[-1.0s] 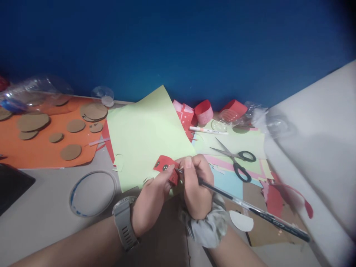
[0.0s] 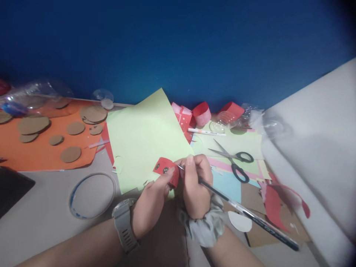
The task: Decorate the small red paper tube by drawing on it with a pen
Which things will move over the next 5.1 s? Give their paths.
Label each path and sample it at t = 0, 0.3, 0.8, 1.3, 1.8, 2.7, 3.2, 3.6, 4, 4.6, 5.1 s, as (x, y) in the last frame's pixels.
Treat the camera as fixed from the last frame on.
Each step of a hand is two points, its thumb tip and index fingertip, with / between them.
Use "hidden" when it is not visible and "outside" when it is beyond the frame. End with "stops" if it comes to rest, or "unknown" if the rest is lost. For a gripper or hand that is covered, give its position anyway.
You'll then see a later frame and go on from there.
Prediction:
small red paper tube with drawn eyes and green leaves: (167, 170) (166, 169) (165, 169) (161, 176) (164, 176) (168, 168) (172, 150) (171, 149) (178, 154) (178, 161) (179, 158)
black gel pen: (236, 205) (241, 203) (232, 187) (223, 202) (213, 207) (224, 205) (230, 202) (217, 213) (224, 210) (243, 183) (241, 196)
left hand: (175, 166)/(187, 165) (177, 175)/(190, 162) (181, 171)/(183, 155) (193, 200)/(179, 158) (196, 197)/(174, 155) (192, 193)/(185, 196) (173, 172)/(177, 171) (176, 159)/(174, 152) (177, 159)/(177, 157) (182, 167)/(185, 168) (183, 169)/(184, 160)
right hand: (190, 157)/(187, 171) (206, 157)/(197, 169) (203, 152)/(193, 165) (190, 152)/(188, 156) (182, 156)/(177, 164) (184, 153)/(183, 160) (192, 151)/(185, 157) (191, 154)/(184, 146) (188, 149)/(187, 148) (193, 151)/(192, 163) (198, 155)/(198, 164)

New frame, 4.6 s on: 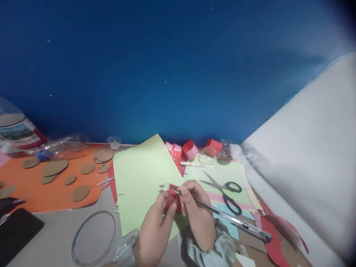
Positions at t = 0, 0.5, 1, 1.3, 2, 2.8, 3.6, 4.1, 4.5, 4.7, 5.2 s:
black gel pen: (220, 213) (220, 225) (220, 213) (217, 214) stops
left hand: (175, 201)/(179, 202) (177, 203)/(178, 194) (175, 206)/(179, 202) (174, 206)/(181, 208) (174, 206)/(179, 211) (173, 207)/(179, 214) stops
right hand: (182, 186)/(183, 197) (185, 189)/(187, 197) (182, 187)/(187, 203) stops

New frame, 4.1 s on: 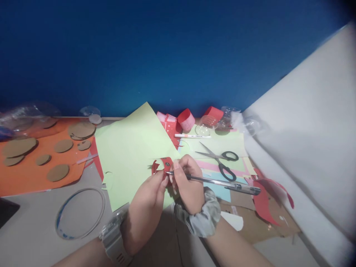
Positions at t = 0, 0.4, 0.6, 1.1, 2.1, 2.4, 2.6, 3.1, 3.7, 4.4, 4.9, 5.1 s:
black gel pen: (212, 181) (212, 182) (213, 183) (213, 183) (213, 182) (214, 184) (214, 184) (215, 185) (215, 186) (214, 185) (213, 183) (217, 190)
left hand: (165, 179)/(172, 185) (165, 179)/(172, 183) (165, 178)/(171, 185) (164, 178)/(170, 185) (164, 180)/(170, 176) (164, 179)/(171, 176) (164, 180)/(171, 179) (163, 180)/(171, 181) (164, 178)/(172, 177) (165, 178)/(171, 174) (164, 179)/(170, 176) (165, 179)/(170, 181)

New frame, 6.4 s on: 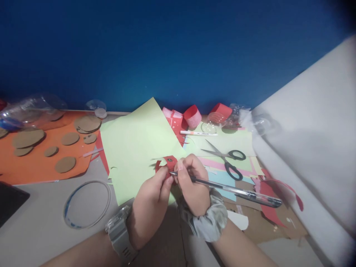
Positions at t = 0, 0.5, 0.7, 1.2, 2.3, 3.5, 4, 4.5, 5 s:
black gel pen: (225, 188) (226, 187) (225, 190) (225, 190) (227, 189) (229, 190) (229, 192) (218, 212) (245, 199)
left hand: (170, 176)/(175, 179) (169, 177)/(174, 179) (169, 176)/(172, 182) (169, 177)/(173, 182) (169, 177)/(173, 180) (169, 178)/(173, 180) (169, 177)/(172, 181) (172, 173)/(171, 187) (171, 177)/(174, 187)
right hand: (178, 162)/(183, 174) (176, 165)/(182, 177) (178, 163)/(182, 175) (178, 164)/(183, 176) (177, 166)/(183, 177) (175, 168)/(182, 178) (175, 168)/(181, 179) (186, 171)/(187, 174) (184, 164)/(188, 175)

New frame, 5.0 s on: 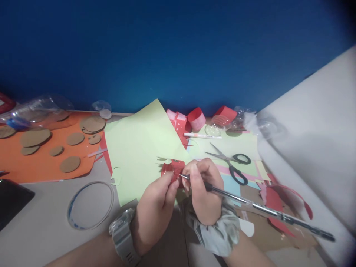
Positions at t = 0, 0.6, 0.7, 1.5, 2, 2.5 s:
black gel pen: (254, 205) (243, 190) (242, 190) (243, 192) (241, 193) (245, 197)
left hand: (175, 180)/(178, 190) (175, 180)/(183, 182) (175, 180)/(182, 182) (176, 180)/(183, 180) stops
right hand: (189, 167)/(194, 179) (185, 165)/(188, 178) (184, 166)/(188, 178) (185, 167)/(187, 179) (180, 171)/(184, 183) (184, 169)/(186, 181)

